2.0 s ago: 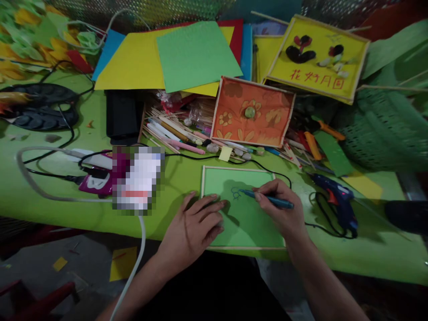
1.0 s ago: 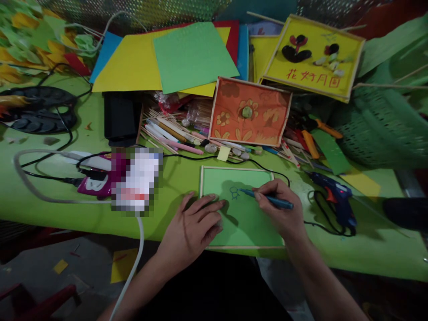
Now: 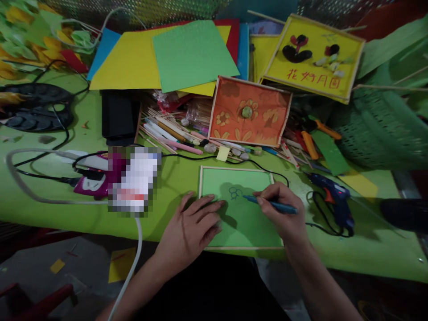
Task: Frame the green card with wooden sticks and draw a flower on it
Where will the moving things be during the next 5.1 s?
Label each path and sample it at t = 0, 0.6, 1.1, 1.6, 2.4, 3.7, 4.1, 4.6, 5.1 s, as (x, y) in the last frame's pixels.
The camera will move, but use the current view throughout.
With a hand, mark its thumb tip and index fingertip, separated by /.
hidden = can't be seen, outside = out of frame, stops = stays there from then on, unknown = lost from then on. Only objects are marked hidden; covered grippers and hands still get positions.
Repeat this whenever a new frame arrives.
teal marker pen: (271, 203) (269, 204) (269, 205) (271, 207) (265, 207) (260, 211) (259, 208) (260, 208) (257, 206)
right hand: (258, 198)/(264, 202) (255, 199)/(261, 202) (257, 199)/(263, 203) (258, 202)/(264, 207) (253, 202)/(260, 207) (248, 208)/(255, 211) (246, 206)/(253, 209) (248, 204)/(254, 207) (245, 204)/(250, 207)

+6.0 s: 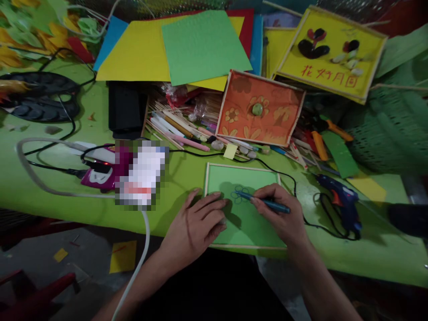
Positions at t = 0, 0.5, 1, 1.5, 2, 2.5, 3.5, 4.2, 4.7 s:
teal marker pen: (263, 202) (267, 202) (282, 195) (281, 206) (276, 209) (275, 214) (273, 213) (271, 212) (269, 211)
left hand: (224, 225)/(224, 222) (223, 223)/(224, 222) (221, 220)/(224, 220) (221, 219)/(225, 216) (217, 219)/(225, 214) (219, 220)/(225, 218) (216, 220)/(226, 213) (193, 186)/(201, 170) (204, 198)/(215, 189)
right hand: (253, 200)/(257, 200) (255, 198)/(259, 200) (273, 192)/(273, 188) (276, 205)/(271, 199) (273, 207)/(269, 204) (268, 210)/(268, 209) (267, 210)/(266, 211) (265, 209)/(263, 209) (265, 209)/(263, 210)

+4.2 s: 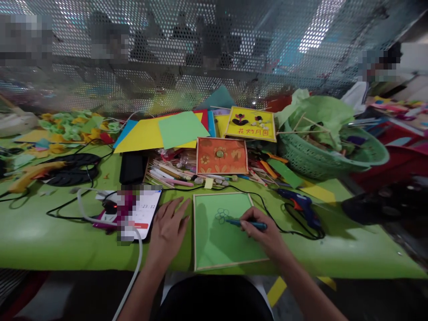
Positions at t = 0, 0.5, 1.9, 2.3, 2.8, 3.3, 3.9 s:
teal marker pen: (247, 224) (246, 223) (248, 225) (247, 223) (246, 215) (249, 220) (245, 220)
left hand: (184, 215)/(189, 201) (195, 226)/(203, 216) (198, 178)/(201, 175) (201, 200)/(205, 198) (199, 197)/(201, 198) (201, 201)/(201, 197) (199, 202)/(200, 198)
right hand: (241, 222)/(243, 224) (241, 221)/(243, 225) (242, 223)/(242, 226) (242, 220)/(241, 221) (241, 212)/(241, 213) (240, 219)/(244, 220) (238, 219)/(241, 220)

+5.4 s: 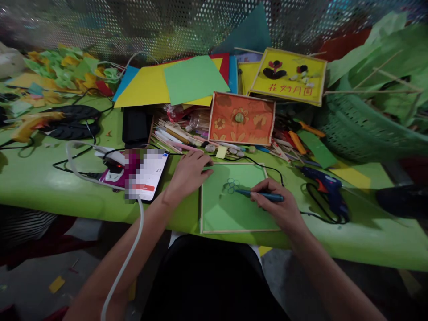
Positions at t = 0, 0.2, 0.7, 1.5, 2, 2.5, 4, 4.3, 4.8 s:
teal marker pen: (259, 194) (259, 195) (261, 197) (266, 207) (266, 206) (267, 198) (273, 219) stops
right hand: (251, 193)/(254, 194) (250, 193)/(253, 194) (251, 194)/(255, 197) (255, 205)/(263, 209) (257, 202)/(263, 207) (261, 198)/(257, 193) (264, 217)/(267, 217) stops

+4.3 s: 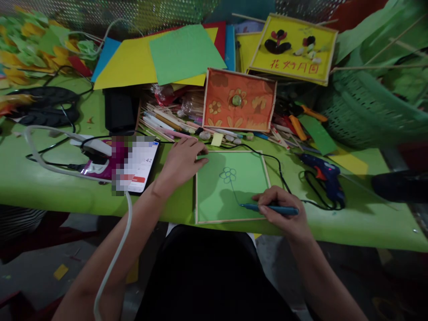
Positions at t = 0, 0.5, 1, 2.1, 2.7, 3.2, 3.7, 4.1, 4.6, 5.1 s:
teal marker pen: (270, 208) (269, 208) (266, 208) (269, 211) (267, 211) (262, 209) (251, 203) (249, 205) (253, 209) (259, 213)
right hand: (259, 206)/(261, 206) (259, 206)/(262, 208) (258, 205)/(260, 209) (258, 209)/(261, 211) (257, 208)/(259, 210) (251, 207)/(253, 208) (240, 202)/(243, 203) (240, 204)/(243, 206) (245, 206)/(247, 210) (251, 210)/(254, 214)

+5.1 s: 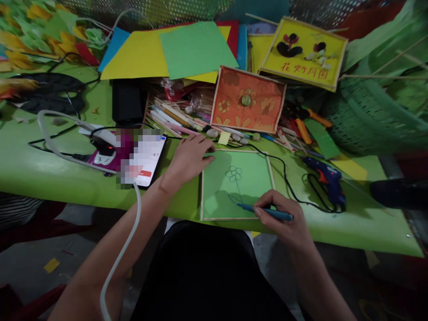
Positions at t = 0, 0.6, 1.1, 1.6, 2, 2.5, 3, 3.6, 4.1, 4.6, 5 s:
teal marker pen: (265, 211) (272, 211) (275, 209) (274, 208) (276, 206) (281, 204) (283, 206) (280, 210) (275, 211) (286, 199) (284, 199)
right hand: (257, 208)/(259, 213) (263, 207)/(266, 212) (265, 205)/(268, 209) (264, 205)/(267, 207) (266, 202)/(268, 205) (272, 199)/(274, 202) (274, 200)/(276, 205) (270, 205)/(273, 210) (266, 206)/(268, 210) (274, 199)/(274, 195) (273, 197)/(271, 197)

